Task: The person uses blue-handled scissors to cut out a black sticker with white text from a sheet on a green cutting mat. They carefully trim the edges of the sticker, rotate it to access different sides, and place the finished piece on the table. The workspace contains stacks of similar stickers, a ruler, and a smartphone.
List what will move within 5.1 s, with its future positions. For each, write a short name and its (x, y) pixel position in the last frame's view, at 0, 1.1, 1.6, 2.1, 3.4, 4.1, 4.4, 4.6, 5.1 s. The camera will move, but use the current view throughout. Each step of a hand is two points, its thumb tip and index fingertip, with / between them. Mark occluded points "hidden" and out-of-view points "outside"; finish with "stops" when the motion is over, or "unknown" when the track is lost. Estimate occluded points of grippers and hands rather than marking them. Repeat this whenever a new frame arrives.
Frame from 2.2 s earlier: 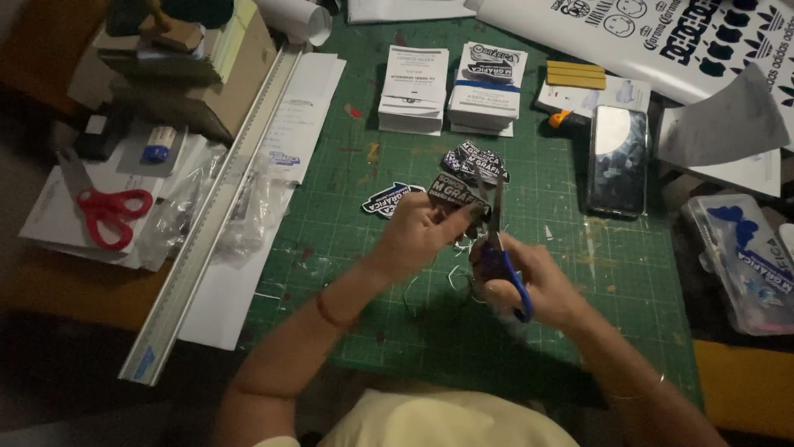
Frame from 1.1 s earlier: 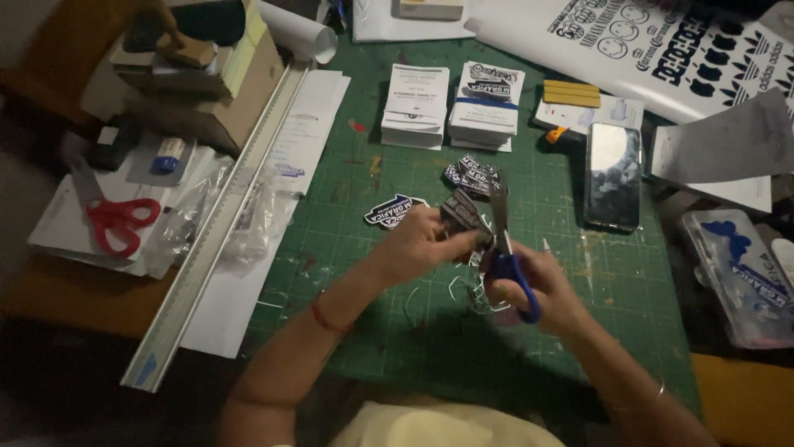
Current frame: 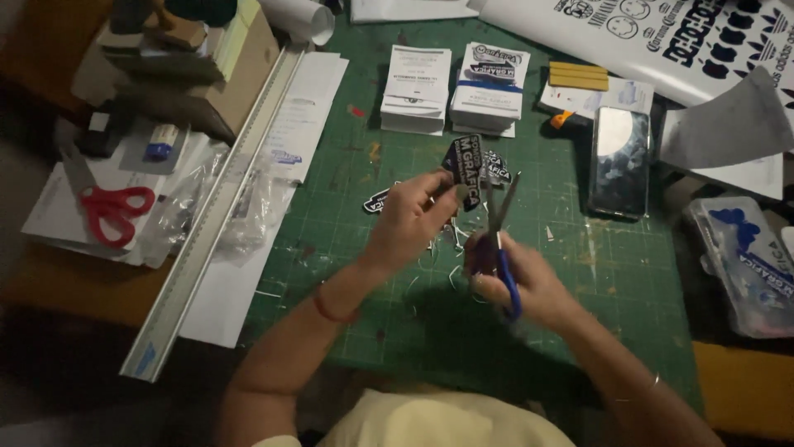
black sticker with white text: (465, 170) (490, 191) (488, 195) (490, 193) (491, 200) (494, 207) (496, 209) (495, 208) (494, 214)
left hand: (463, 197)/(465, 195) (476, 210)/(476, 208) (477, 211)/(478, 213) (484, 209)/(485, 215) (486, 219)/(483, 231) (495, 228)/(492, 242) (494, 223)/(493, 243) (495, 222)/(497, 242) (492, 228)/(492, 242)
right hand: (468, 287)/(476, 270) (465, 294)/(471, 275) (470, 298)/(477, 278) (475, 286)/(476, 271) (478, 288)/(480, 273) (482, 286)/(480, 273) (483, 284)/(481, 272) (480, 285)/(478, 272) (486, 293)/(483, 272)

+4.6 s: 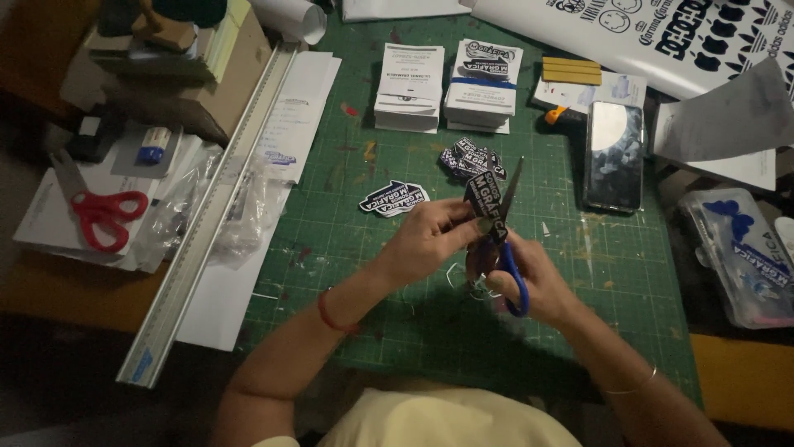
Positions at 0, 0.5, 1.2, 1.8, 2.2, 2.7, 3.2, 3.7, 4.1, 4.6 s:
blue-handled scissors: (499, 235) (498, 237) (496, 240) (496, 238) (496, 239) (498, 242) (493, 251) stops
black sticker with white text: (488, 205) (487, 211) (481, 213) (486, 223) (485, 223) (479, 236) stops
left hand: (488, 219)/(490, 239) (485, 225)/(485, 239) (476, 215)/(471, 231) (483, 216)/(479, 235) (480, 217)/(475, 236) (479, 233)/(466, 250) (476, 232)/(469, 246) (469, 234)/(465, 250) (475, 231)/(474, 246) (479, 232)/(475, 248)
right hand: (475, 282)/(473, 270) (480, 290)/(477, 269) (482, 293)/(479, 275) (481, 296)/(473, 280) (474, 290)/(480, 282) (481, 299)/(473, 272) (483, 310)/(480, 281) stops

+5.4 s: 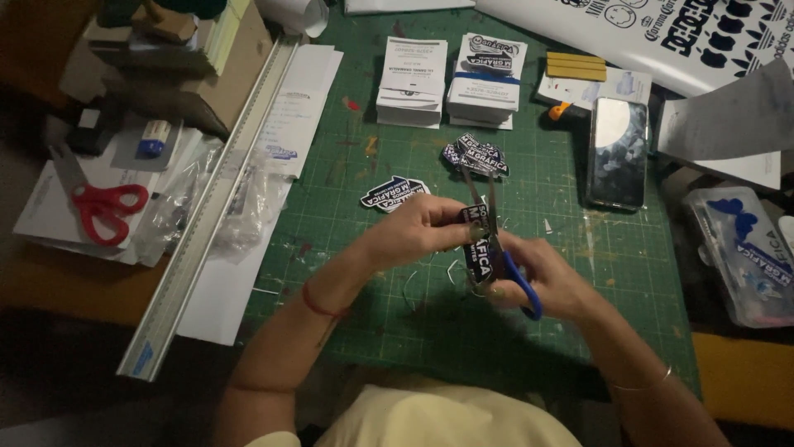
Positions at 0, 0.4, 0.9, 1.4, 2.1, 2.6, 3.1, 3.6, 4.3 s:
blue-handled scissors: (493, 241) (494, 238) (509, 232) (498, 233) (500, 235) (501, 236) (496, 238) (548, 228) (553, 232)
black sticker with white text: (478, 242) (480, 244) (494, 229) (483, 239) (488, 241) (481, 243) (472, 248) (460, 184) (476, 156)
left hand: (479, 238)/(476, 248) (483, 240)/(477, 250) (486, 232)/(492, 220) (479, 211)/(480, 226) (483, 212)/(486, 229) (481, 213)/(482, 233) (472, 225)/(471, 238) (440, 182)/(458, 164) (443, 138)/(434, 122)
right hand: (483, 300)/(479, 277) (482, 297)/(481, 278) (487, 280)/(480, 258) (482, 291)/(481, 269) (485, 294)/(480, 272) (486, 293)/(481, 269) (496, 300)/(486, 275) (544, 289)/(522, 272) (563, 287)/(527, 272)

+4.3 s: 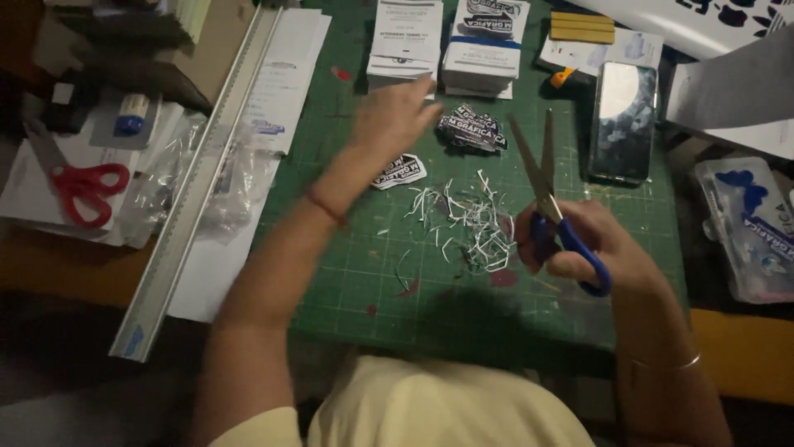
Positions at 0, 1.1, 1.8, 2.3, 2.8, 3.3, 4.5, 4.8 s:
blue-handled scissors: (550, 209) (518, 191) (563, 175) (502, 198) (500, 201) (499, 201) (527, 192) (557, 179)
black sticker with white text: (397, 171) (450, 187) (510, 185) (460, 155) (461, 157) (458, 159) (479, 191) (506, 180)
left hand: (437, 109)/(428, 91) (443, 196)/(447, 184) (518, 200)/(521, 200) (484, 164)/(471, 196) (479, 175)/(450, 204) (477, 181)/(451, 205) (488, 221)/(458, 239) (505, 219)/(508, 208)
right hand: (558, 268)/(521, 252) (492, 234)/(491, 200) (514, 197)/(526, 204) (470, 244)/(476, 227) (481, 252)/(474, 230) (484, 250)/(476, 237) (498, 229)/(494, 205) (521, 205)/(521, 205)

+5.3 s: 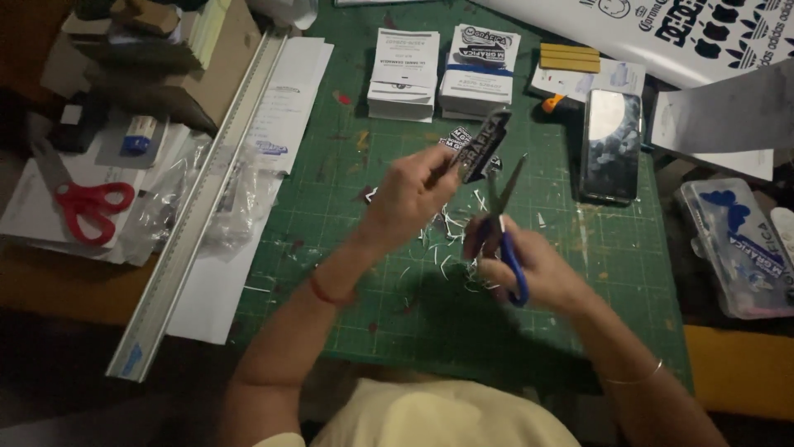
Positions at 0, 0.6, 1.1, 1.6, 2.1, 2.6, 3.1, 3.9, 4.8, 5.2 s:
blue-handled scissors: (496, 223) (497, 219) (496, 217) (492, 219) (488, 219) (489, 221) (505, 215) (513, 216) (525, 215) (529, 210)
black sticker with white text: (481, 147) (498, 169) (498, 167) (496, 165) (499, 168) (502, 176) (501, 166) (500, 172) (510, 190) (512, 192)
left hand: (458, 183)/(465, 180) (470, 188)/(471, 192) (468, 187)/(471, 192) (469, 186)/(472, 191) (469, 181)/(465, 191) (475, 182)/(469, 198) (490, 200)/(482, 218) (491, 200)/(488, 234) (500, 217)/(499, 242) (501, 225)/(501, 246)
right hand: (473, 266)/(474, 248) (472, 267)/(474, 253) (476, 269)/(479, 256) (480, 269)/(479, 256) (477, 275)/(477, 263) (475, 277)/(474, 260) (481, 264)/(476, 251) (487, 268)/(483, 259) (495, 258)/(494, 250) (499, 260)/(492, 236)

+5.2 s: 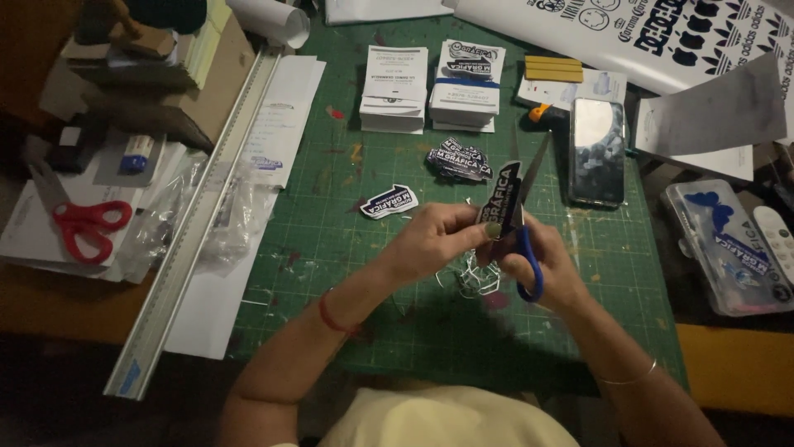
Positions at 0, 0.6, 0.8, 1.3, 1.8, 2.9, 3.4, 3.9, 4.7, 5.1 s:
blue-handled scissors: (517, 216) (510, 212) (502, 212) (494, 219) (494, 220) (479, 237) (479, 237) (479, 236) (497, 228) (499, 225)
black sticker with white text: (500, 199) (486, 191) (478, 189) (473, 194) (476, 198) (456, 212) (455, 211) (456, 211) (482, 226) (483, 225)
left hand: (491, 231)/(491, 251) (467, 222)/(484, 173) (460, 214)/(481, 171) (475, 204)/(482, 209) (482, 201)/(489, 211) (443, 217)/(462, 213) (446, 219)/(459, 224) (447, 220)/(459, 223) (476, 221)/(482, 239) (482, 223)/(478, 244)
right hand: (490, 265)/(483, 242) (482, 259)/(481, 243) (474, 261)/(478, 243) (464, 270)/(463, 248) (465, 263)/(466, 253) (474, 291)/(468, 271) (472, 291)/(463, 268) (473, 292)/(463, 271) (476, 279)/(478, 267) (480, 273)/(477, 264)

